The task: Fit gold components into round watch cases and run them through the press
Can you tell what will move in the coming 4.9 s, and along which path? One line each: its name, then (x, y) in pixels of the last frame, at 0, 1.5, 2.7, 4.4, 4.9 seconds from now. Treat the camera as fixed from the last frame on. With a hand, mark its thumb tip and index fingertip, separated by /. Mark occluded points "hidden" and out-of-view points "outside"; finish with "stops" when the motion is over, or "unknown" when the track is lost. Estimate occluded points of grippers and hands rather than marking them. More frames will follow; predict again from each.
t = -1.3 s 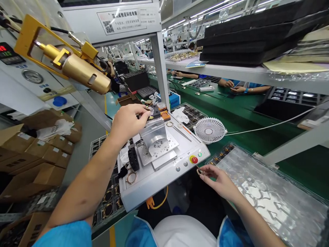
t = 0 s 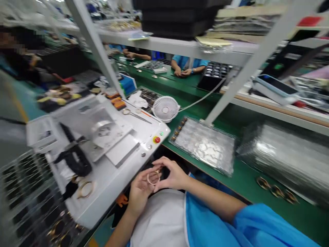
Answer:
gold watch case: (153, 178) (151, 183) (153, 183) (159, 186) (159, 184)
clear plastic tray: (206, 144) (209, 140) (219, 141) hidden (240, 159)
left hand: (153, 186)/(153, 170) (153, 184)/(151, 176) (153, 184)/(152, 175) (161, 188)/(158, 178) (160, 188)/(157, 176)
right hand: (154, 198)/(152, 166) (239, 155)/(240, 152) (247, 148)/(222, 144) unknown

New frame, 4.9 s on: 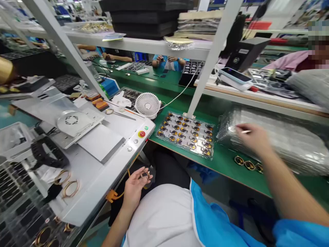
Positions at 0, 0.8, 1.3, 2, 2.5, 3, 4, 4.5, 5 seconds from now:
gold watch case: (145, 176) (135, 183) (132, 183) (122, 198) (110, 189) (127, 191) (137, 189) (121, 186) (124, 186)
round black and gold watch insert: hidden (161, 134) (143, 155) (128, 173) (114, 171) (113, 170) (131, 167) (124, 184) (125, 185)
left hand: (146, 178)/(144, 169) (138, 187)/(135, 178) (130, 191)/(135, 167) (115, 213)/(127, 172) (103, 195)/(116, 172) (137, 197)/(112, 173) (145, 198)/(130, 174) (128, 197)/(116, 180) (131, 194)/(116, 180)
right hand: (233, 130)/(231, 130) (161, 136)/(161, 135) (148, 155)/(141, 157) (129, 170)/(124, 174) (119, 157)/(122, 157) (121, 162)/(123, 154) (126, 168)/(130, 166) (117, 189)/(130, 177) (121, 188)/(127, 175)

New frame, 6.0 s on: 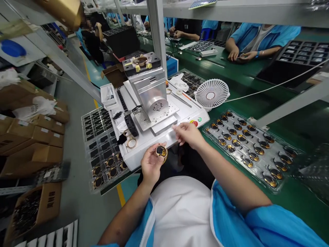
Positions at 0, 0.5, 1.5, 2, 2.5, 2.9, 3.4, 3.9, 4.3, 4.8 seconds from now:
gold watch case: (161, 152) (167, 156) (175, 165) (110, 153) hidden hidden hidden hidden hidden hidden
gold watch case: (140, 61) (140, 61) (140, 61) (140, 61) (140, 61) (136, 65) (162, 60) (208, 121) (200, 129) (197, 134)
gold watch case: (120, 156) (120, 156) (120, 156) (119, 157) (118, 157) (92, 158) (114, 113) (140, 58) stops
round black and gold watch insert: (161, 150) (167, 156) (175, 165) (110, 153) hidden hidden hidden hidden hidden hidden
left hand: (163, 158)/(159, 146) (173, 163)/(155, 143) (189, 169)/(184, 151) (119, 151)/(119, 146) (117, 160)/(119, 154) (96, 160)/(91, 150) (134, 60)/(137, 52) (140, 63)/(144, 65) (146, 86)/(144, 66) (166, 144)/(168, 135)
right hand: (168, 130)/(177, 133) (167, 147)/(176, 147) (217, 156)/(222, 161) unknown

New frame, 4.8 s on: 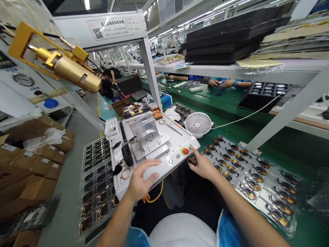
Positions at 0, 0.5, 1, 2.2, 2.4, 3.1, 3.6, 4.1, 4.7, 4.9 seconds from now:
gold watch case: (192, 161) (177, 189) (169, 191) (169, 201) (163, 194) (177, 204) (175, 202) (164, 190) stops
round black and gold watch insert: hidden hidden (206, 153) (173, 180) (169, 175) (169, 172) (173, 175) (173, 180) (164, 191) (165, 192)
left hand: (156, 175)/(158, 165) (176, 192)/(175, 180) (171, 193)/(169, 183) (167, 207)/(171, 179) (162, 199)/(168, 178) (179, 215)/(174, 181) (176, 212)/(176, 185) (167, 199)/(161, 178) (165, 204)/(159, 184) (166, 204)/(159, 184)
right hand: (190, 164)/(189, 149) (177, 200)/(176, 175) (208, 153)/(207, 152) (176, 181)/(175, 185) (170, 160)/(174, 163) (166, 178)/(166, 171) (169, 179)/(172, 176) (168, 181)/(175, 182) (163, 195)/(169, 186) (163, 195)/(169, 186)

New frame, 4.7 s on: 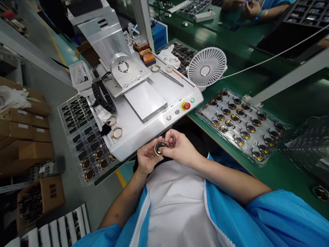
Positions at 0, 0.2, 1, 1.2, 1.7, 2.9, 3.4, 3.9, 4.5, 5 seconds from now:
gold watch case: (161, 148) (161, 149) (163, 150) (162, 149) (154, 143) (160, 148) (126, 156) hidden hidden hidden
gold watch case: hidden hidden hidden hidden hidden (85, 5) (85, 5) (85, 5) (92, 14) outside
gold watch case: (98, 154) (98, 154) (98, 154) (98, 154) (98, 154) (98, 154) (98, 154) (98, 157) (65, 136) (86, 12)
round black and gold watch insert: (161, 147) (162, 148) (163, 149) (162, 148) (154, 143) (160, 148) (126, 156) hidden hidden hidden
left hand: (163, 157)/(155, 141) (163, 158)/(155, 142) (168, 159)/(157, 143) (167, 157)/(157, 142) (159, 149)/(148, 132) (168, 151)/(165, 139) (132, 151)/(132, 144) (98, 161)/(101, 156) (61, 148)/(55, 138) (84, 10)/(91, 27)
right hand: (161, 151)/(167, 142) (160, 151)/(166, 142) (157, 153)/(168, 149) (157, 152)/(168, 148) (160, 97)/(169, 101) (226, 136)/(234, 141) unknown

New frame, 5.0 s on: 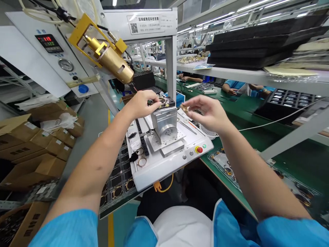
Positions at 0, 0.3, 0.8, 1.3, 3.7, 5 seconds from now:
gold watch case: (184, 108) (214, 147) (204, 157) (203, 159) (178, 196) (185, 192)
round black and gold watch insert: hidden hidden hidden hidden (181, 185) (183, 168)
left hand: (160, 104)/(158, 106) (162, 103)/(161, 106) (173, 111)/(165, 106) (181, 167)/(180, 162) (180, 207)/(182, 184) (189, 203)/(184, 175)
right hand: (184, 114)/(184, 107) (214, 151)/(212, 145) (203, 159)/(203, 150) (200, 162)/(202, 147) (184, 188)/(185, 188) (183, 167)/(182, 171)

